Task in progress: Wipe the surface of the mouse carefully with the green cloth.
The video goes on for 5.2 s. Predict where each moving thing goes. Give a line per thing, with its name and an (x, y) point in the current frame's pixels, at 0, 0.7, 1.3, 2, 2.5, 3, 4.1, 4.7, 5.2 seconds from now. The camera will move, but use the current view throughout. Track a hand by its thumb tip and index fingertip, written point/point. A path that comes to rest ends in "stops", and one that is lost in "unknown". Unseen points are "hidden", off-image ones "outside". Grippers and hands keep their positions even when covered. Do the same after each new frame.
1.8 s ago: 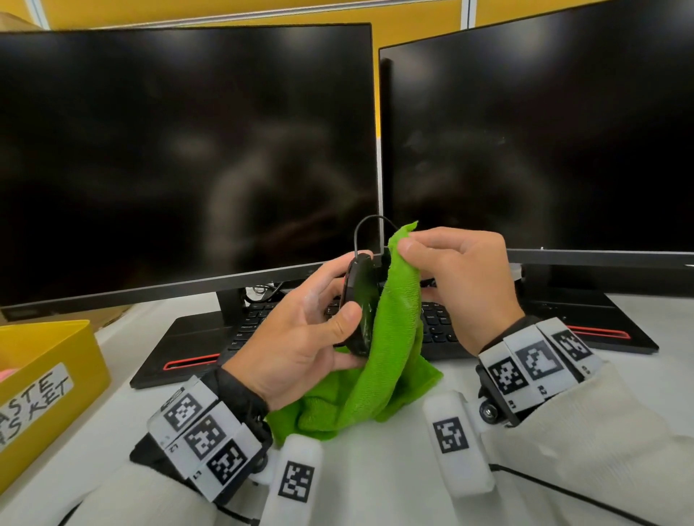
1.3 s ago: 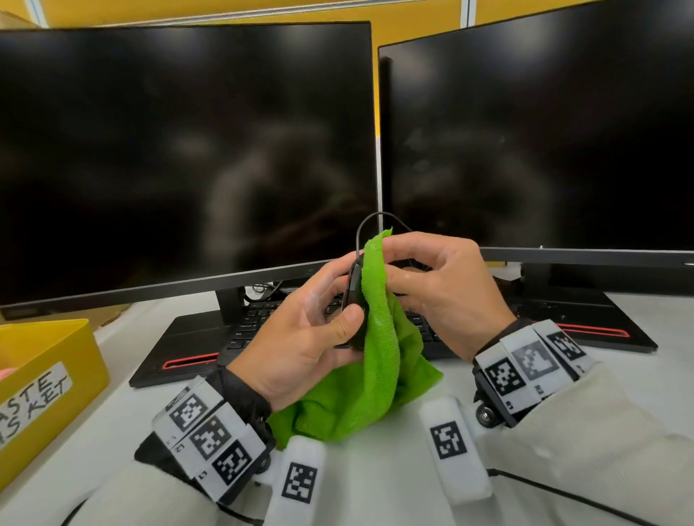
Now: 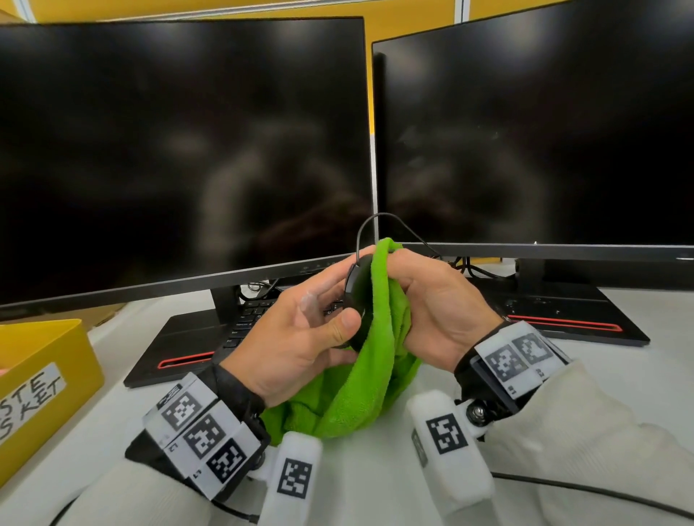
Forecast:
black wired computer mouse: (361, 300) (363, 303) (360, 300) (361, 304) (359, 303) (348, 298) (336, 287) (349, 292) (342, 298)
left hand: (361, 315)/(372, 254) (368, 320)/(376, 257) (364, 322)/(374, 259) (368, 321)/(374, 257) (372, 320)/(373, 259) (360, 309)/(365, 253) (342, 281)/(350, 253) (345, 285)/(363, 247) (339, 274)/(363, 255)
right hand: (370, 266)/(354, 270) (373, 266)/(359, 261) (368, 265)/(355, 261) (364, 268)/(359, 265) (366, 262)/(358, 259) (357, 277)/(363, 269) (380, 252)/(371, 263) (356, 264)/(347, 250) (353, 268)/(349, 252)

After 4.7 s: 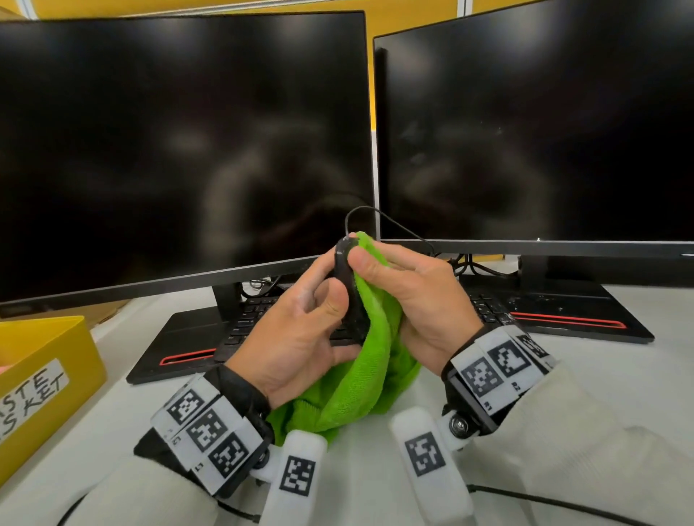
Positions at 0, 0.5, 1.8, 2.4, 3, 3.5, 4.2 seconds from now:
black wired computer mouse: (350, 289) (342, 295) (329, 281) (351, 301) (317, 284) (348, 304) (347, 300)
left hand: (346, 282)/(364, 244) (340, 271)/(364, 251) (320, 265)/(340, 256) (338, 276)/(370, 270) (296, 260)/(326, 244) (333, 270)/(368, 258) (325, 270)/(358, 255)
right hand: (356, 260)/(348, 246) (354, 264)/(350, 248) (358, 308)/(354, 298) (377, 264)/(380, 252) (339, 293)/(341, 278) (365, 259)/(366, 241) (378, 262)/(377, 260)

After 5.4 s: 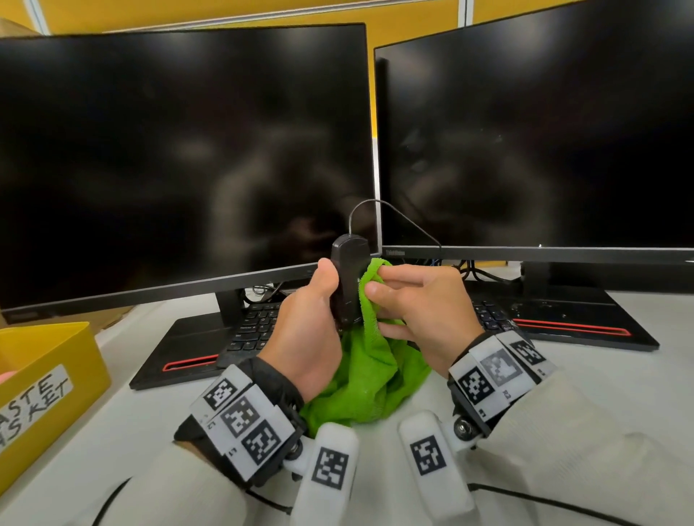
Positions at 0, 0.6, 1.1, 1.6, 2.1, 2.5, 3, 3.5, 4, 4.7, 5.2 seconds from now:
black wired computer mouse: (349, 282) (364, 293) (395, 274) (391, 305) (373, 314) (394, 279) (399, 266) (393, 285) (370, 296) (355, 309) (361, 296)
green microfiber cloth: (369, 367) (371, 368) (363, 372) (337, 351) (335, 360) (354, 359) (344, 355) (343, 354) (346, 355) (330, 367) (335, 365)
left hand: (340, 267)/(374, 277) (350, 258)/(394, 279) (362, 335)/(368, 323) (351, 268)/(350, 270) (347, 272)/(364, 260) (360, 277)/(378, 265) (357, 303)/(361, 282) (349, 282)/(367, 268) (354, 282)/(361, 260) (321, 267)/(330, 275) (361, 274)/(346, 263)
right hand: (364, 286)/(370, 269) (372, 270)/(364, 261) (402, 245)/(397, 245) (383, 281)/(378, 269) (365, 287)/(366, 274) (393, 253)/(393, 244) (412, 241)/(398, 235) (401, 259)/(384, 243) (362, 289)/(369, 244) (360, 337)/(333, 273) (377, 301)/(337, 265)

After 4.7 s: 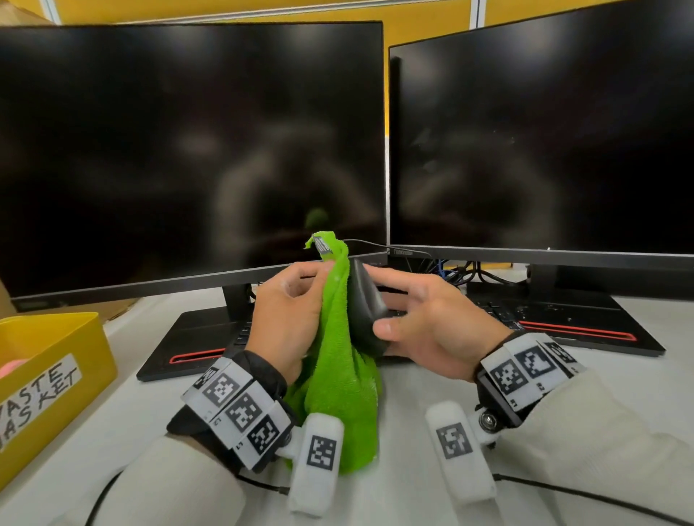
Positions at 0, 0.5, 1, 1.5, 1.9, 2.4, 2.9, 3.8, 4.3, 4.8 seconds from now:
black wired computer mouse: (365, 307) (371, 293) (378, 278) (389, 276) (380, 274) (380, 277) (356, 265) (368, 280) (361, 285) (356, 293)
green microfiber cloth: (338, 363) (345, 361) (329, 362) (343, 347) (347, 349) (348, 349) (354, 364) (344, 343) (341, 354) (339, 354)
left hand: (332, 264)/(340, 272) (373, 272)/(357, 261) (298, 232)/(330, 286) (315, 258)/(350, 268) (356, 291)/(350, 272) (353, 273)/(352, 265) (373, 287)/(354, 265) (355, 280)/(345, 264) (322, 256)/(329, 272) (327, 265)/(323, 285)
right hand: (371, 335)/(344, 270) (388, 299)/(348, 263) (411, 283)/(362, 250) (409, 277)/(371, 246) (397, 277)/(362, 246) (387, 276)/(363, 246) (387, 274)/(367, 246) (390, 278)/(368, 247) (384, 286)/(360, 255) (378, 293)/(353, 263)

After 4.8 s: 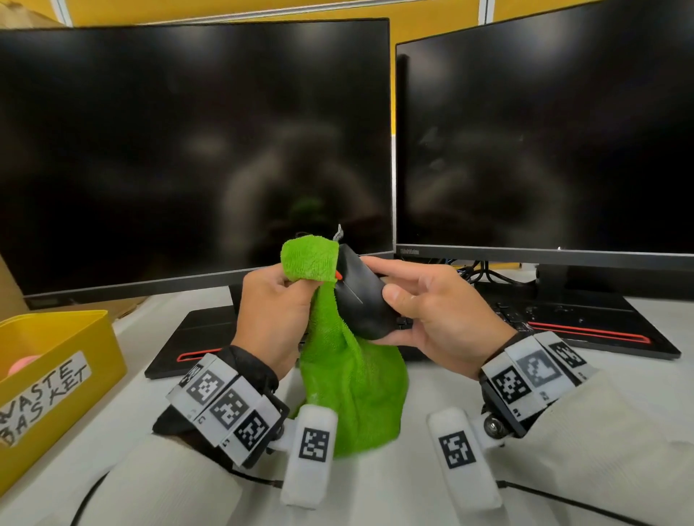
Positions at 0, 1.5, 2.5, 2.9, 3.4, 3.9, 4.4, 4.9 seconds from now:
black wired computer mouse: (362, 293) (364, 292) (374, 258) (340, 262) (357, 271) (356, 267) (362, 267) (384, 256)
green microfiber cloth: (345, 354) (358, 355) (357, 336) (364, 356) (369, 351) (369, 356) (367, 357) (360, 352)
left hand: (333, 264)/(329, 284) (361, 268)/(355, 263) (300, 259)/(328, 253) (359, 285)/(361, 282) (334, 272)/(351, 275) (383, 317)/(365, 273) (374, 327)/(364, 276) (347, 295)/(329, 279)
right hand: (384, 292)/(359, 263) (377, 293)/(360, 257) (400, 271)/(390, 243) (369, 287)/(360, 264) (369, 290)/(360, 261) (382, 287)/(371, 261) (389, 285)/(371, 262) (408, 272)/(384, 254)

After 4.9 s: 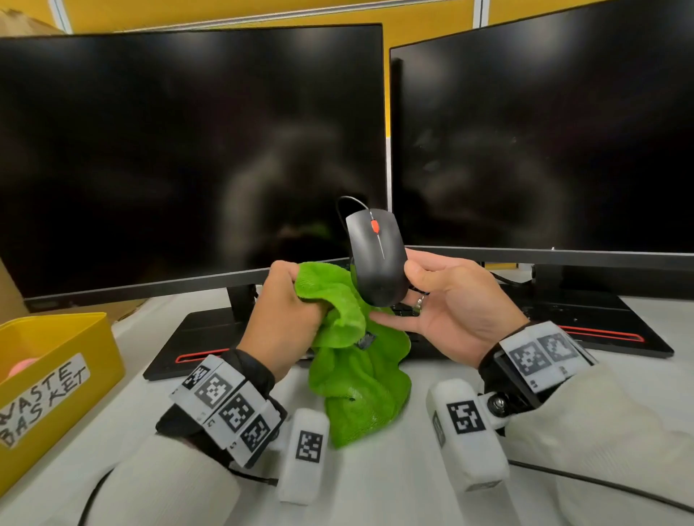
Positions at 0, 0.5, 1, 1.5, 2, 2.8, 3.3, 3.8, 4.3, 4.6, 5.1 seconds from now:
black wired computer mouse: (378, 257) (363, 255) (365, 262) (376, 263) (369, 275) (355, 261) (370, 266) (367, 271) (361, 271) (356, 272) (378, 280)
green microfiber cloth: (356, 352) (367, 356) (372, 366) (363, 352) (385, 362) (384, 344) (400, 329) (397, 341) (394, 342) (377, 347) (399, 349)
left hand: (342, 296)/(326, 281) (371, 322)/(354, 288) (376, 320)/(383, 296) (343, 284)/(365, 277) (358, 275)/(377, 283) (339, 276)/(368, 282) (357, 304)/(373, 285) (373, 306)/(378, 313) (379, 291)/(379, 304) (355, 269)/(367, 288) (367, 321)/(379, 324)
right hand: (403, 273)/(379, 256) (372, 287)/(375, 268) (388, 277)/(367, 261) (403, 273)/(375, 259) (393, 286)/(374, 275) (401, 262)/(394, 264) (424, 261)/(429, 248) (388, 279)/(389, 247) (385, 275)/(388, 261) (383, 278)/(374, 256) (386, 263)/(377, 263)

